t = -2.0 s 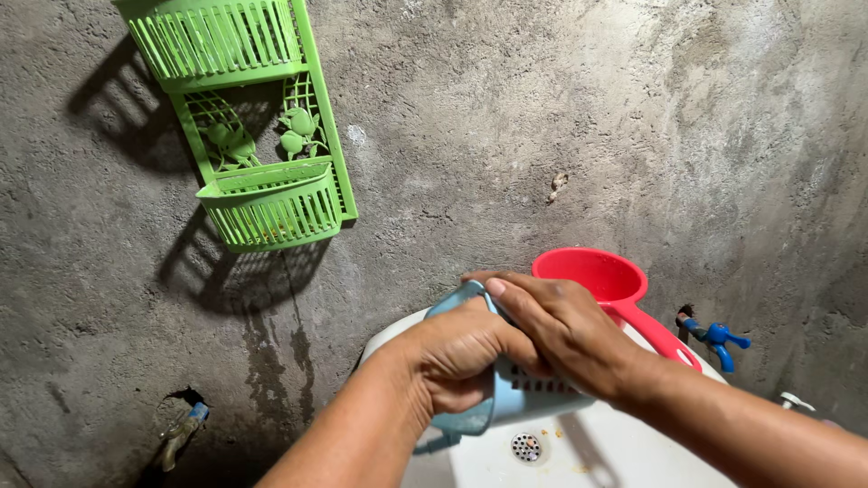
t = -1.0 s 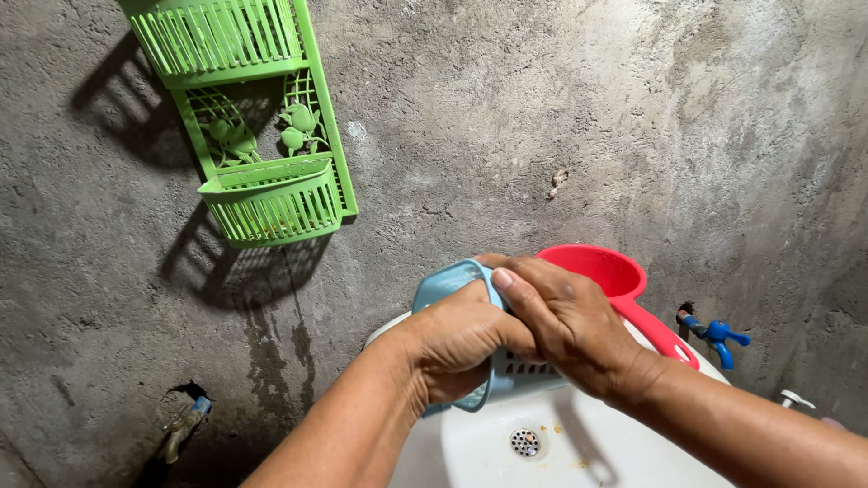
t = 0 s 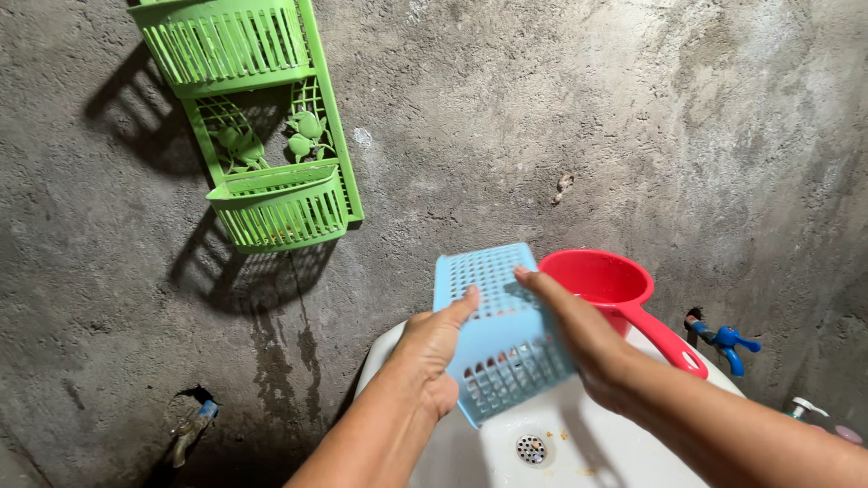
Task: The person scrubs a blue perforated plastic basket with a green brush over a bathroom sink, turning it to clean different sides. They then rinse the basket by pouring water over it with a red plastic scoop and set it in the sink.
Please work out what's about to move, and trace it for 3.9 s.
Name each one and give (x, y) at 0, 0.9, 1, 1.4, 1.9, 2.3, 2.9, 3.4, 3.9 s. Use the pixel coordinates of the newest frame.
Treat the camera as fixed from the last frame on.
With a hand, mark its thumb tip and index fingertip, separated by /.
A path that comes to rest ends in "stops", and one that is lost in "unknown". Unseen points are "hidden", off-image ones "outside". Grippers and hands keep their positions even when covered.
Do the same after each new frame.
light blue perforated plastic basket: (505, 333) (480, 349) (474, 350) (484, 361) (497, 392) (499, 388) (499, 390) (525, 388) (498, 376)
left hand: (473, 293)/(492, 303) (442, 307)/(467, 316) (434, 316)/(458, 322) (444, 321)/(465, 329) (461, 328)/(480, 342) (461, 298)/(487, 342) (463, 305)/(489, 346) (494, 303)/(506, 351) (467, 287)/(495, 331)
right hand: (521, 276)/(503, 301) (496, 276)/(492, 273) (484, 290)/(487, 279) (489, 278)/(484, 277) (479, 321)/(482, 310) (472, 307)/(472, 293) (480, 324)/(475, 302) (510, 282)/(518, 297) (484, 331)/(472, 300)

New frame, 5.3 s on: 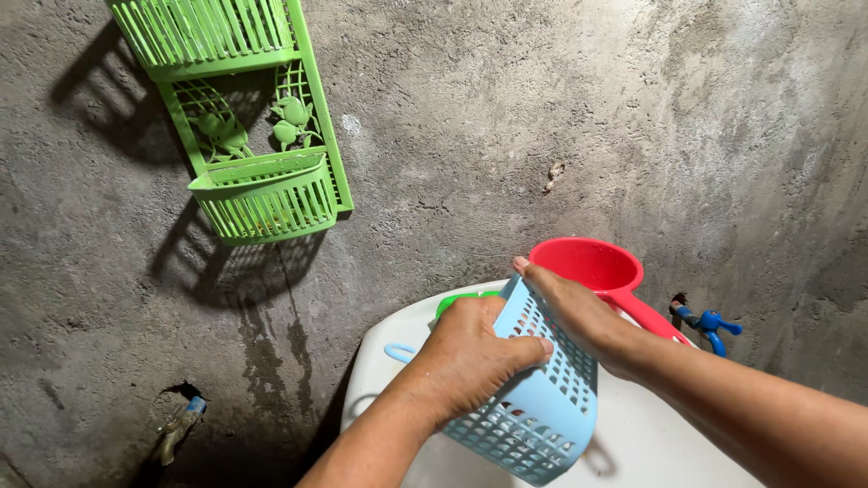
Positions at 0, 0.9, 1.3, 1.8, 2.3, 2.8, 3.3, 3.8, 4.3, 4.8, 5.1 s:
light blue perforated plastic basket: (526, 386) (494, 377) (511, 381) (495, 390) (512, 391) (518, 376) (484, 355) (511, 363) (519, 380) (510, 366) (513, 377)
left hand: (545, 351)/(534, 344) (509, 356)/(515, 344) (541, 349)/(544, 325) (522, 349)/(529, 330) (544, 360)/(551, 344) (520, 310)/(523, 303) (455, 275)/(466, 278) (510, 341)/(512, 313) (527, 345)/(543, 323) (531, 366)/(543, 347) (535, 365)/(545, 346)
right hand: (520, 264)/(510, 304) (532, 283)/(503, 302) (531, 264)/(514, 313) (529, 282)/(517, 277) (525, 291)/(495, 335) (547, 303)/(521, 313) (539, 302)/(481, 338) (532, 265)/(512, 290) (490, 279)/(494, 277) (495, 263)/(497, 285) (498, 272)/(502, 294)

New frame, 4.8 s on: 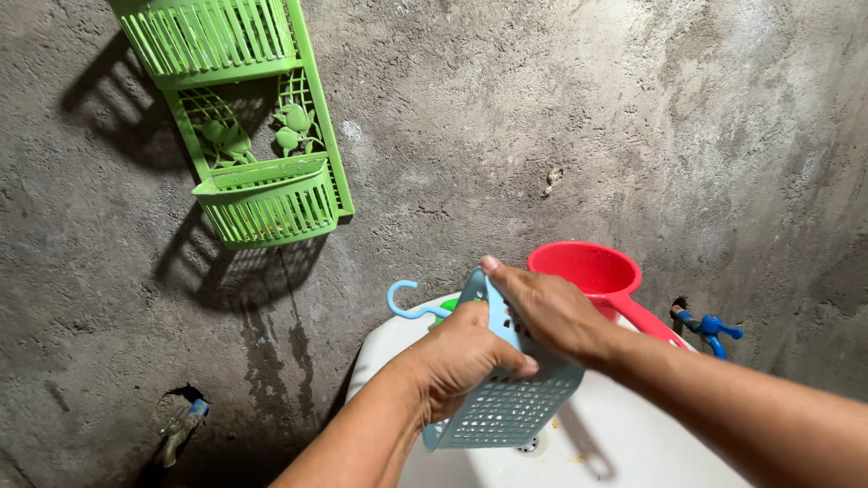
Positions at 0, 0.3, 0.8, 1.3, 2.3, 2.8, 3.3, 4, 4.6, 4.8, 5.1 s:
light blue perforated plastic basket: (509, 369) (511, 379) (521, 384) (562, 373) (499, 388) (492, 393) (497, 399) (501, 404) (504, 401) (488, 401) (495, 399)
left hand: (529, 368)/(541, 350) (533, 368)/(544, 348) (541, 384)/(549, 362) (559, 361)/(575, 335) (473, 299)/(510, 317) (487, 347)/(507, 328) (491, 359)/(508, 340) (501, 378)/(519, 349) (512, 385)/(535, 346) (491, 371)/(506, 340) (503, 375)/(515, 341)
right hand: (494, 267)/(497, 288) (497, 275)/(502, 297) (520, 295)/(503, 322) (555, 360)/(526, 387) (527, 309)/(502, 328) (491, 327)/(482, 297) (481, 311)/(483, 289) (491, 295)/(491, 305) (497, 294)/(485, 316) (480, 327)/(475, 294) (483, 324)/(479, 292)

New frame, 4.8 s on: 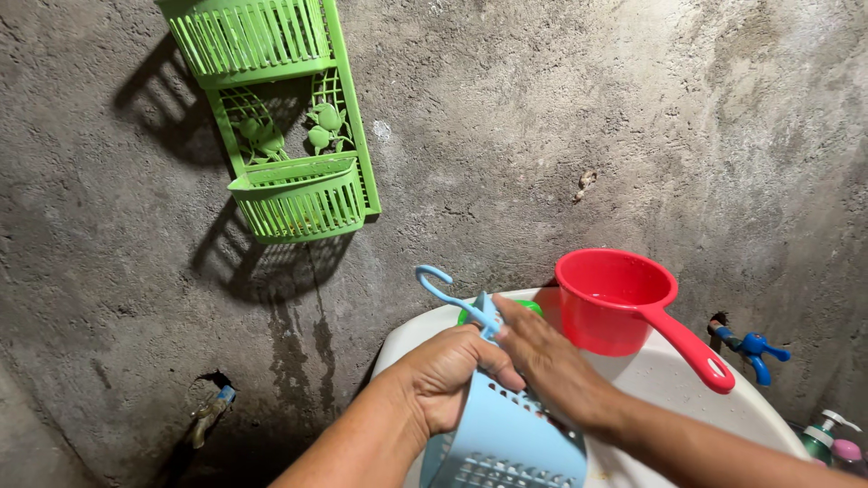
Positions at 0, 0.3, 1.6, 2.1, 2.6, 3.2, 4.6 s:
light blue perforated plastic basket: (509, 409) (516, 407) (527, 413) (530, 406) (524, 380) (519, 360) (489, 363)
left hand: (513, 379)/(530, 348) (526, 383)/(539, 349) (533, 387)/(552, 369) (542, 407)/(566, 355) (529, 348)/(538, 295) (509, 309)/(501, 278) (490, 293)/(502, 300)
right hand: (503, 333)/(499, 299) (507, 330)/(503, 297) (532, 300)/(528, 324) (533, 285)/(524, 335) (568, 310)/(530, 333) (540, 355)/(504, 365) (502, 366)/(493, 316)

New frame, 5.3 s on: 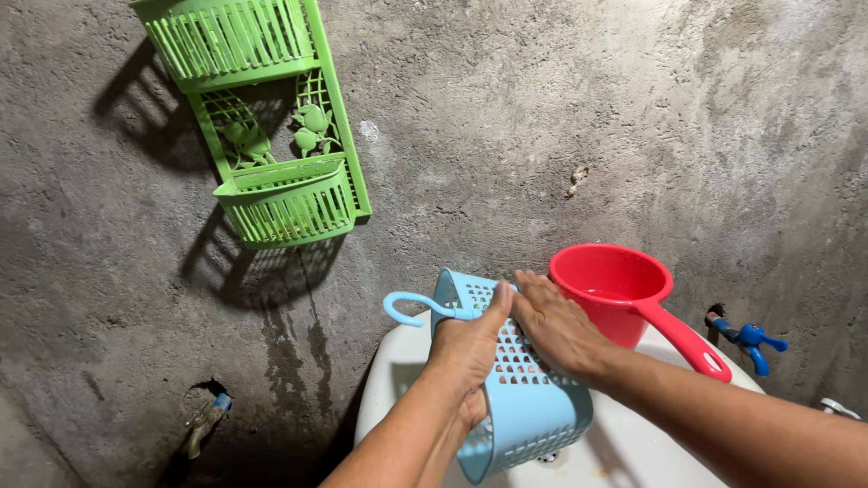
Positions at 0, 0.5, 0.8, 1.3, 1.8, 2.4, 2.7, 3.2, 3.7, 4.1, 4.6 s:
light blue perforated plastic basket: (510, 373) (486, 371) (494, 379) (505, 392) (497, 377) (491, 359) (479, 352) (531, 377) (536, 398) (539, 392) (541, 368)
left hand: (504, 287)/(517, 301) (443, 275)/(489, 306) (480, 286)/(509, 306) (473, 289)/(499, 306) (472, 310)/(474, 310) (456, 304)/(463, 302) (466, 299)/(471, 294) (522, 327)/(529, 321) (548, 360)/(552, 338) (545, 366)/(551, 343) (483, 299)/(531, 303)
right hand: (511, 294)/(523, 271) (479, 402)/(460, 339) (514, 360)/(506, 310) (484, 349)/(486, 300) (541, 330)/(533, 316) (548, 327)/(540, 294) (515, 370)/(501, 320) (517, 280)/(514, 270) (529, 280)/(526, 307) (540, 289)/(511, 333) (562, 303)/(533, 323)

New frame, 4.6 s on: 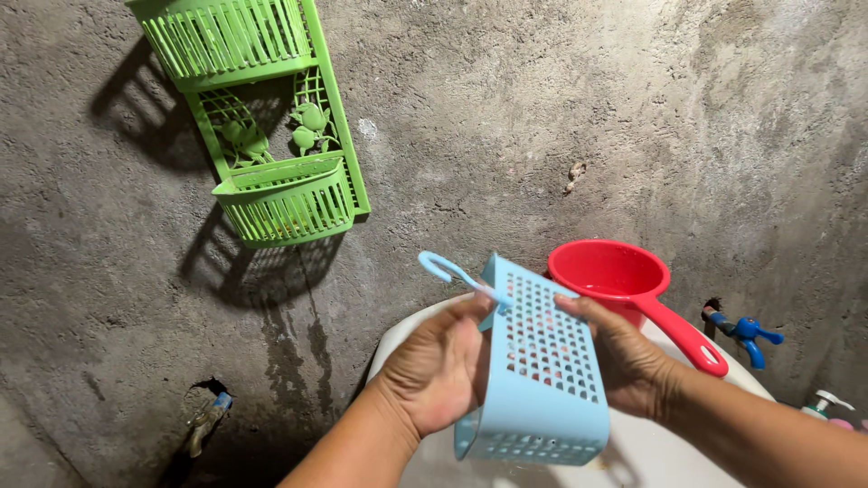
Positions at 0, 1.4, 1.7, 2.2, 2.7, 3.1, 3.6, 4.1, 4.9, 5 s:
light blue perforated plastic basket: (540, 363) (517, 376) (521, 366) (512, 371) (509, 378) (509, 374) (523, 382) (509, 378) (513, 362) (511, 372)
left hand: (482, 295)/(529, 299) (543, 378)/(559, 344) (557, 394)/(566, 360) (535, 389)/(549, 346) (533, 392)/(545, 347) (544, 406)/(551, 365) (553, 426)/(572, 384) (533, 416)/(545, 363) (492, 314)/(524, 315) (486, 315)/(527, 319)
right hand: (560, 299)/(531, 319) (522, 304)/(505, 305) (529, 290)/(534, 322) (531, 314)/(519, 298) (519, 345)/(500, 306) (524, 310)/(527, 323) (538, 315)/(550, 358) (536, 334)/(522, 313) (540, 320)/(513, 339) (543, 320)/(530, 327)

